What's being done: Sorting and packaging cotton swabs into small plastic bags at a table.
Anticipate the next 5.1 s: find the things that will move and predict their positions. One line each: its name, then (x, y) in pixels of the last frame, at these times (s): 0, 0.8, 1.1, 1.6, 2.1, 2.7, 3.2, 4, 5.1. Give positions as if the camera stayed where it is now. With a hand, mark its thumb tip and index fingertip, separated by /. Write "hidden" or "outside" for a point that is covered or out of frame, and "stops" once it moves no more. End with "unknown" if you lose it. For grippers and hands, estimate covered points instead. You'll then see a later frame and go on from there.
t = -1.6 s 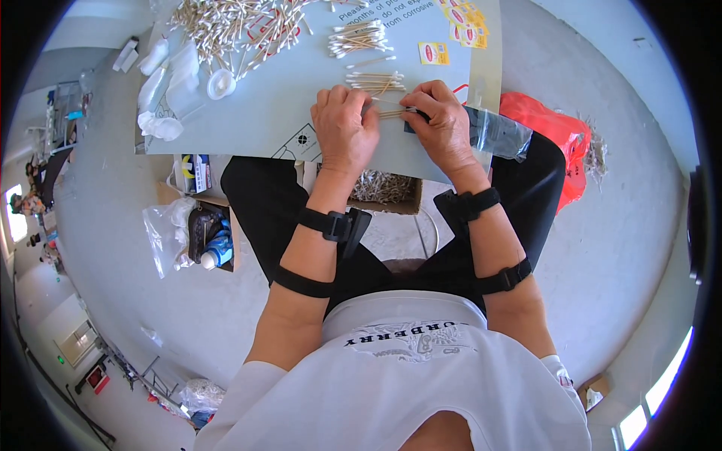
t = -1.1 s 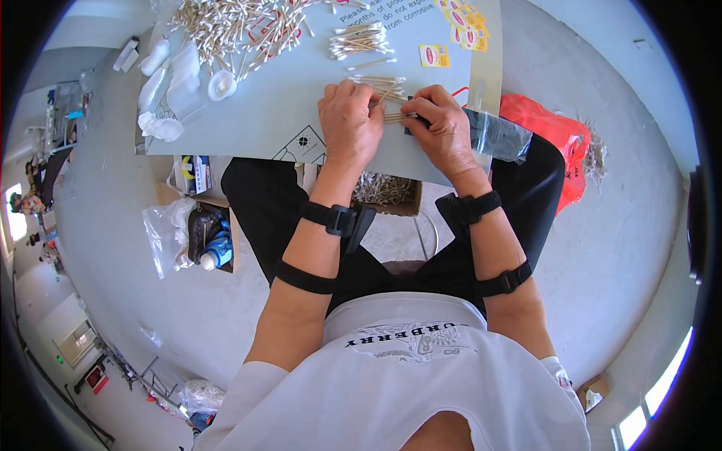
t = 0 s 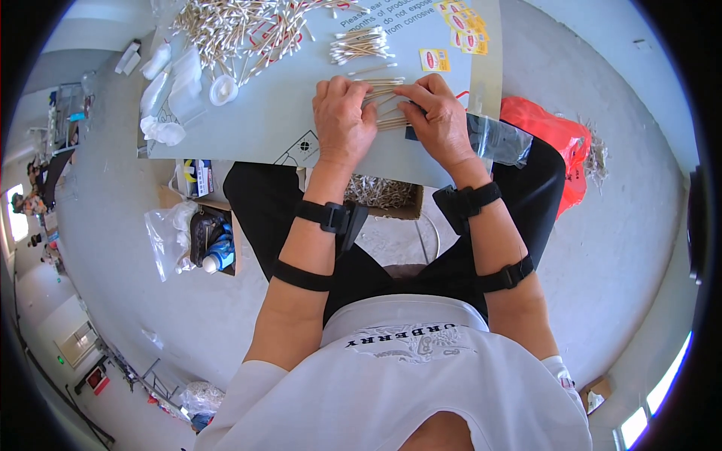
bunch of cotton swabs: (387, 106) (386, 104) (385, 106) (387, 107) (387, 108) (402, 110) (428, 121) (421, 120) (420, 122)
left hand: (371, 106)/(371, 92) (371, 93)/(371, 83) (371, 86)/(370, 82) (369, 88)/(371, 84) (373, 94)/(374, 89) (409, 131)/(398, 91) (437, 124)/(418, 79) (396, 117)/(413, 90) (410, 105)/(412, 100)
right hand: (402, 107)/(400, 91) (400, 96)/(398, 89) (401, 99)/(401, 93) (401, 107)/(403, 101) (402, 107)/(402, 95) (445, 87)/(439, 80) (477, 107)/(468, 88) (433, 121)/(437, 118) (434, 127)/(438, 126)

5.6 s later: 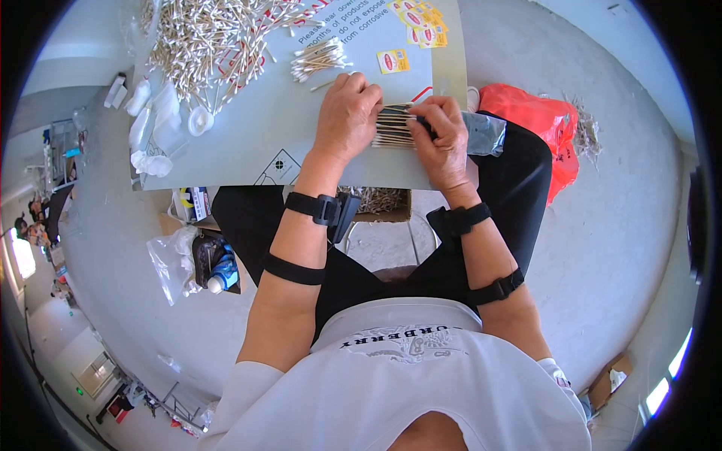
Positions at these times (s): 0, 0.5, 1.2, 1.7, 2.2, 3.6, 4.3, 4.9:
bunch of cotton swabs: (393, 126) (391, 126) (396, 127) (397, 127) (393, 125) (404, 129) stops
left hand: (375, 105)/(376, 103) (367, 103)/(375, 98) (369, 99)/(359, 73) (370, 129)/(379, 116) (379, 137)/(376, 133) (409, 162)/(405, 111) (408, 151)/(392, 104) (403, 126)/(379, 80)
right hand: (414, 123)/(414, 113) (411, 121)/(409, 110) (430, 105)/(425, 89) (420, 122)/(422, 103) (408, 137)/(408, 129) (424, 117)/(423, 116) (435, 115)/(434, 99) (433, 118)/(437, 89)

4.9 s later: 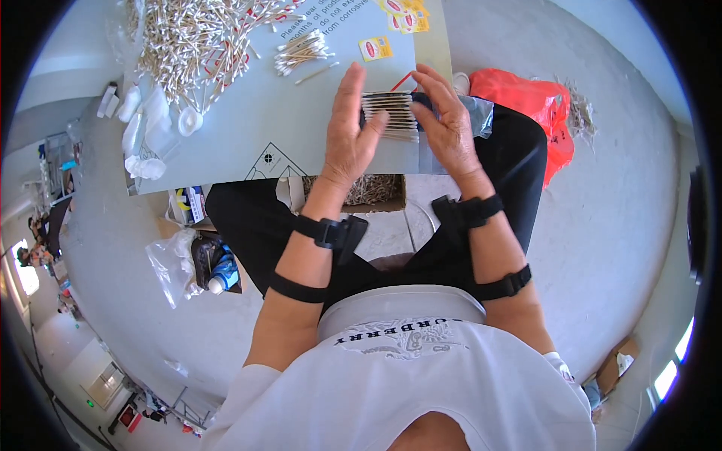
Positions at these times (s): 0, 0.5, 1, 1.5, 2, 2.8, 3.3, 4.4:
bunch of cotton swabs: (390, 115) (396, 113) (401, 111) (413, 110) (425, 110) (432, 112) (439, 110) (442, 114)
small clear plastic bag: (476, 116) (476, 116) (480, 118) (438, 111) (450, 112) (469, 114) (478, 112) (480, 114)
right hand: (418, 101)/(420, 72) (415, 125)/(410, 105) (436, 112)/(437, 111) (441, 110)/(445, 111) (435, 111)/(438, 111) (458, 99)/(451, 106) (452, 111)/(450, 119) (450, 105)/(447, 113)

